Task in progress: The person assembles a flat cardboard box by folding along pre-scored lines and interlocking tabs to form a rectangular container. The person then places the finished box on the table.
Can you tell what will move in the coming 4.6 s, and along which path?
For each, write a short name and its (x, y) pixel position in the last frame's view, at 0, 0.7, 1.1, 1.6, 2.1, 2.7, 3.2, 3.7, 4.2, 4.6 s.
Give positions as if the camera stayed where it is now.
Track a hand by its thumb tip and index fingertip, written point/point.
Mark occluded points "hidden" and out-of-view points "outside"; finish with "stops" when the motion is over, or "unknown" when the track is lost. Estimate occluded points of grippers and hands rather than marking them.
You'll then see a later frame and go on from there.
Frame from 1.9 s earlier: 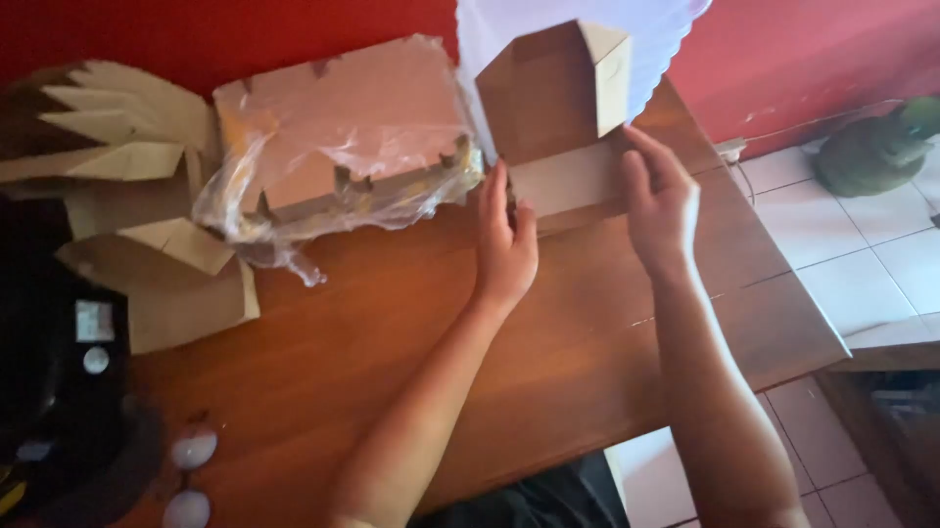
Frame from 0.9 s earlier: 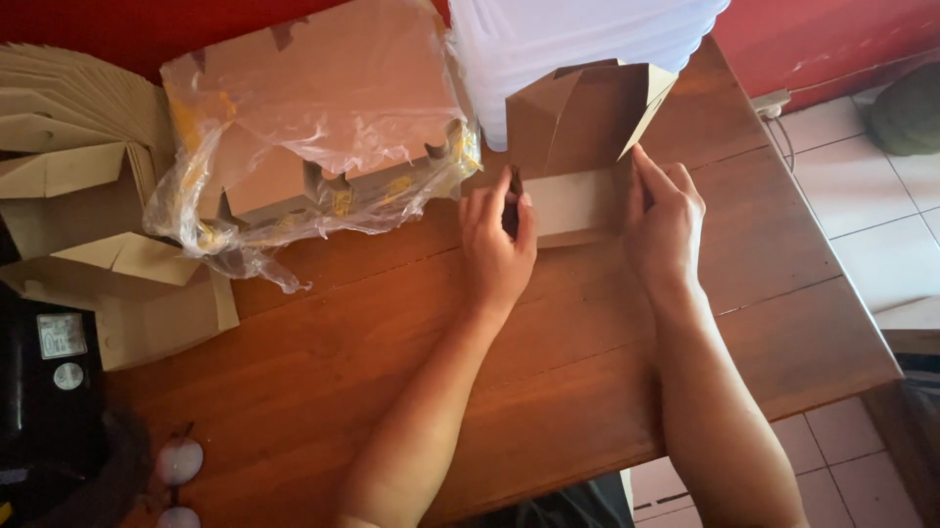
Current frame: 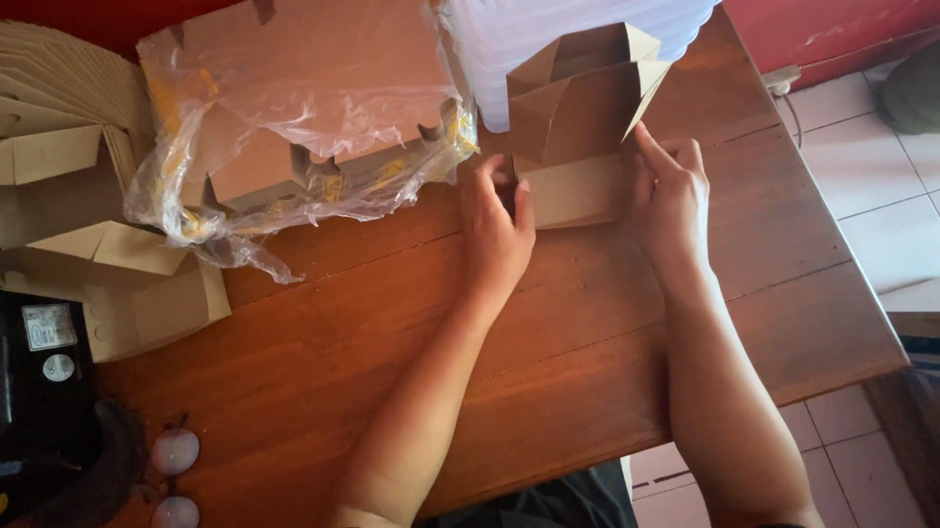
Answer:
folded brown cardboard box with open lid: (576, 155) (600, 144) stops
flat die-cut cardboard box blank: (305, 88) (305, 88) (305, 88) (297, 81) (285, 77) (272, 105) (262, 99) (284, 108) (288, 103) (287, 93)
left hand: (521, 186)/(499, 160) (447, 235)/(440, 207) (258, 201)/(252, 192) (263, 188)/(253, 166) (247, 176)/(254, 165) (243, 223)/(247, 224) (183, 226)/(161, 200) (202, 222)/(189, 197) (260, 212)/(258, 178) (235, 183)/(237, 157)
right hand: (643, 161)/(639, 127) (670, 157)/(660, 159) (354, 232)/(349, 214) (385, 160)/(382, 143) (386, 144)/(390, 130) (383, 163)/(374, 154) (341, 110)/(340, 106) (426, 146)/(408, 132) (416, 153)/(404, 144) (424, 145)/(408, 114)

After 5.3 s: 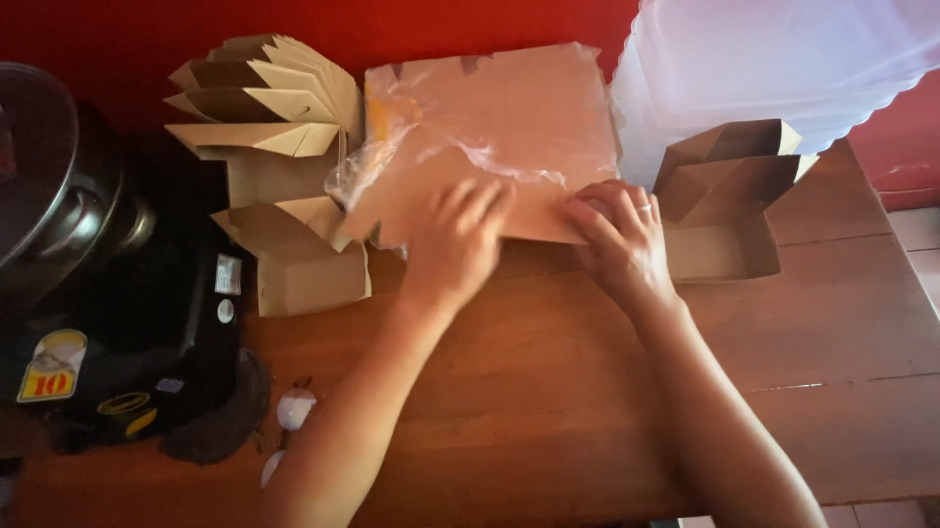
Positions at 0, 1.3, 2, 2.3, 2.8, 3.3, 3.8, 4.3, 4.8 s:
flat die-cut cardboard box blank: (477, 169) (507, 371) (503, 394) (507, 390) (507, 388) (512, 387) (506, 398) stops
left hand: (495, 215)/(511, 194) (531, 465)/(524, 442) (532, 488)/(527, 458) (536, 448)/(520, 437) (546, 440)/(542, 429) (574, 443)/(561, 437) (567, 493)/(558, 484) (598, 500)/(600, 464) (608, 491)/(608, 451)
right hand: (568, 217)/(564, 206) (556, 492)/(552, 431) (580, 494)/(572, 468) (581, 449)/(578, 417) (576, 454)/(613, 371) (592, 525)/(620, 438) (602, 475)/(605, 466) (614, 462)/(650, 424) (627, 484)/(656, 436)

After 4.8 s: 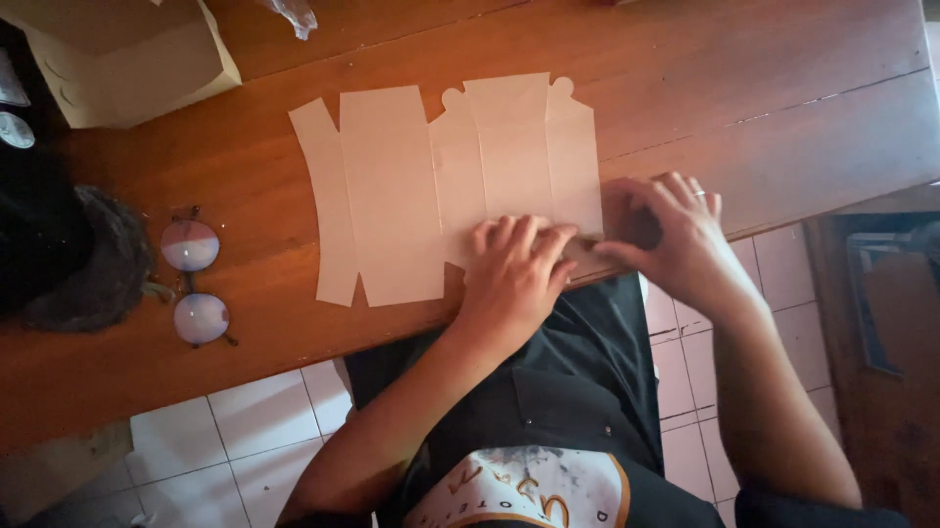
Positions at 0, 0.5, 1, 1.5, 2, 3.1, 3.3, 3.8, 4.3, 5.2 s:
flat die-cut cardboard box blank: (452, 191) (492, 206) (488, 206) (488, 204) (488, 211) (482, 218) (483, 218) (486, 214) (489, 234) (488, 235)
left hand: (577, 265)/(574, 224) (594, 259)/(587, 235) (575, 255)/(576, 219) (581, 256)/(577, 217) (519, 228)/(522, 196) (500, 254)/(478, 212) (500, 255)/(481, 207) (533, 241)/(544, 186) (545, 249)/(539, 205) (545, 246)/(541, 198)
right hand: (595, 255)/(625, 200) (614, 195)/(639, 132) (609, 184)/(629, 131) (603, 206)/(606, 182) (602, 167)/(615, 159) (563, 192)/(573, 169) (538, 221)/(552, 175) (550, 225)/(553, 188) (493, 166)/(508, 155) (497, 180)/(507, 142)

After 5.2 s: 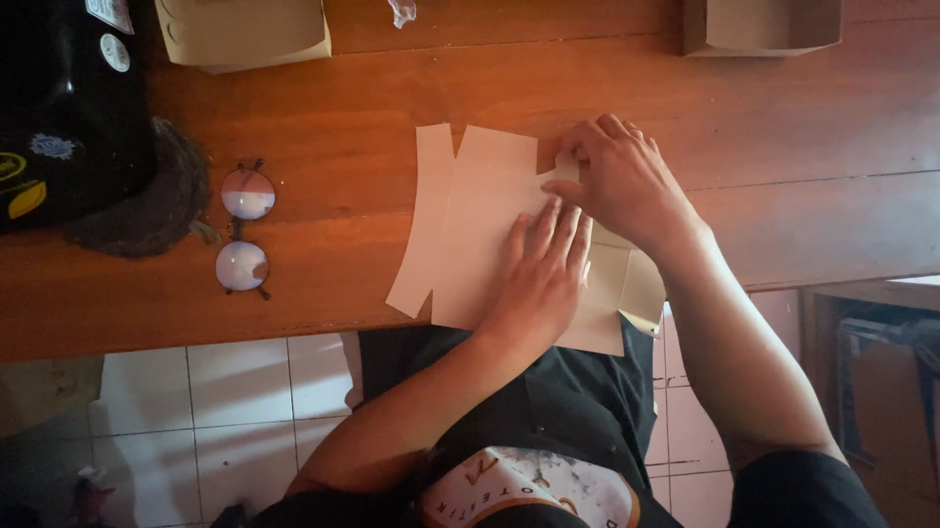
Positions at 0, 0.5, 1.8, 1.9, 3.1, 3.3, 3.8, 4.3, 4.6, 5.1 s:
flat die-cut cardboard box blank: (529, 242) (529, 240) (466, 261) (461, 263) (449, 296) (452, 299) (468, 274) (467, 279) (471, 278) (533, 220)
left hand: (581, 262)/(587, 216) (580, 259)/(586, 215) (394, 260)/(364, 231) (389, 261)/(355, 232) (407, 266)/(375, 239) (411, 260)/(374, 234) (365, 250)/(339, 193) (351, 234)/(347, 227) (373, 251)/(359, 214) (452, 319)/(432, 269)
right hand: (549, 191)/(564, 158) (548, 182)/(558, 142) (386, 194)/(398, 166) (376, 205)/(379, 180) (425, 263)/(408, 232) (435, 272)/(405, 240) (451, 257)/(437, 216) (459, 257)/(435, 219) (458, 256)/(432, 216) (529, 174)/(503, 164)

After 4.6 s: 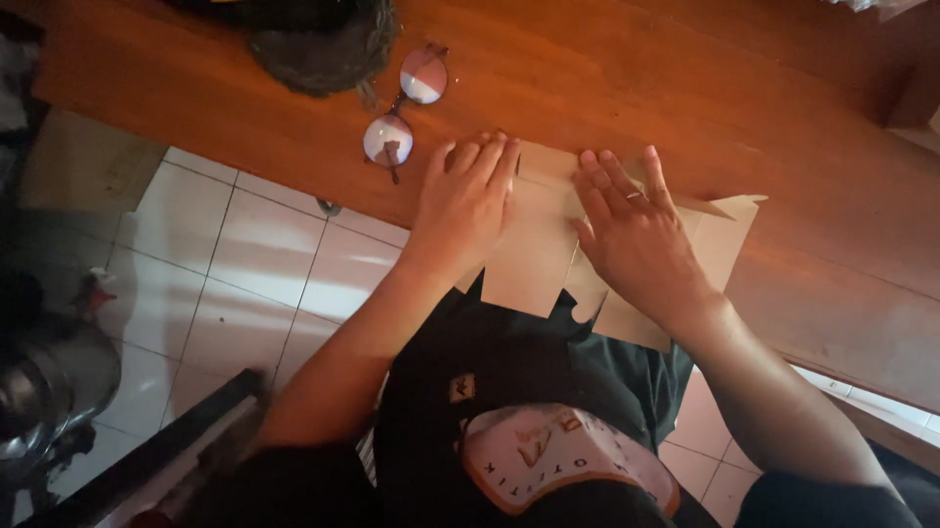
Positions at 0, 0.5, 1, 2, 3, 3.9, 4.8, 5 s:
flat die-cut cardboard box blank: (587, 246) (683, 217) (697, 208) (713, 225) (707, 209) (710, 208) (677, 205) (683, 205)
left hand: (511, 181)/(515, 141) (553, 275)/(562, 221) (567, 252)/(552, 248) (587, 228)/(540, 184) (624, 272)/(644, 236) (648, 231)/(659, 240) (637, 274)/(645, 245) (642, 270)/(646, 243)
right hand: (579, 221)/(577, 172) (695, 173)/(680, 152) (583, 299)/(578, 244) (621, 295)/(604, 252) (641, 248)/(688, 213) (665, 300)/(685, 235) (634, 248)/(687, 236) (659, 271)/(679, 238)

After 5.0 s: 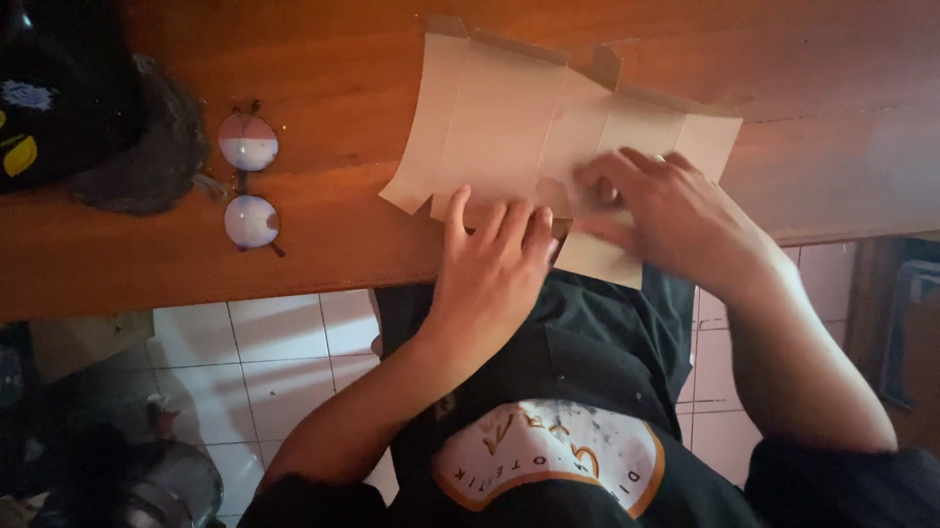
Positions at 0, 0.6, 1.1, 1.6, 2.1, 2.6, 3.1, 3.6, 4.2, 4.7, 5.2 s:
flat die-cut cardboard box blank: (567, 150) (573, 147) (570, 65) (597, 81) (580, 84) (577, 82) (577, 78) (603, 81) (598, 151) (587, 150) (601, 102)
left hand: (552, 239)/(543, 211) (550, 226)/(560, 229) (552, 200)/(586, 158) (521, 236)/(543, 181) (528, 228)/(510, 187) (533, 183)/(506, 167) (565, 155)/(511, 123) (439, 222)/(495, 172) (503, 218)/(513, 201) (509, 263)/(519, 185) (527, 166)/(469, 176)
right hand: (574, 229)/(585, 182) (639, 227)/(639, 188) (689, 133)/(794, 43) (711, 139)/(733, 113) (637, 249)/(625, 187) (633, 185)/(661, 186) (585, 170)/(693, 92) (640, 207)/(672, 220) (645, 341)/(652, 251) (654, 255)/(640, 214) (640, 194)/(663, 163)

